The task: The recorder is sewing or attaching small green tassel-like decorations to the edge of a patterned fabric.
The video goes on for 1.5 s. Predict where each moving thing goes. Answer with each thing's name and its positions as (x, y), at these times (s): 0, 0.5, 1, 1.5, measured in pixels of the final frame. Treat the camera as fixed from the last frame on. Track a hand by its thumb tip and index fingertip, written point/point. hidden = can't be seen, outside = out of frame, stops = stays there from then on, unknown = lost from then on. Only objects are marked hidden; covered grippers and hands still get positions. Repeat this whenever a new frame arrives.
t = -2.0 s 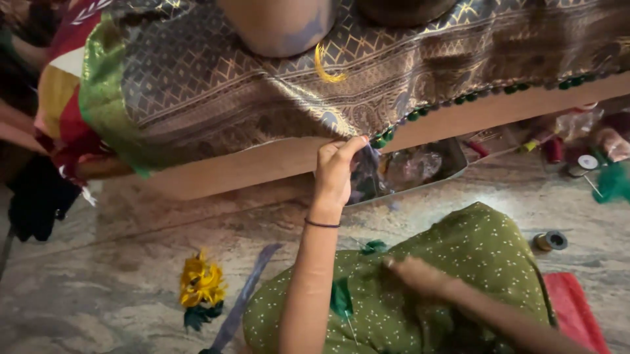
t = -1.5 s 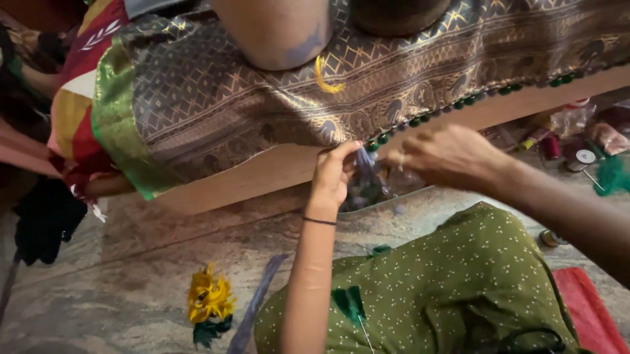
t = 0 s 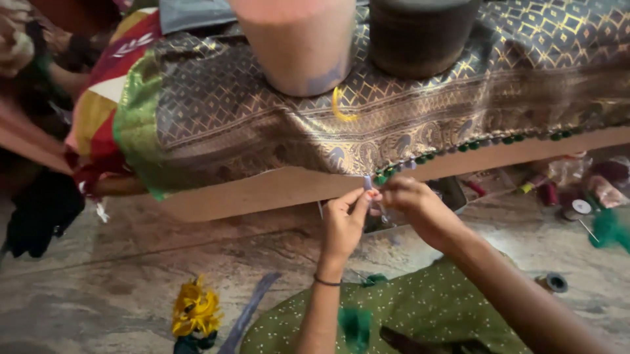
left hand: (369, 192)/(377, 191) (368, 185)/(376, 184) (369, 183)/(368, 183) (368, 186)/(366, 186)
right hand: (389, 203)/(378, 195) (373, 196)/(364, 197) (397, 162)/(396, 154) (350, 95)/(348, 100)

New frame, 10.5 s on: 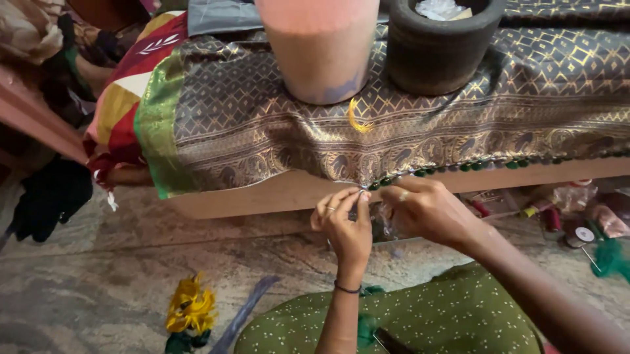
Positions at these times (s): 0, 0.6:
right hand: (393, 203)/(386, 191) (381, 190)/(377, 184)

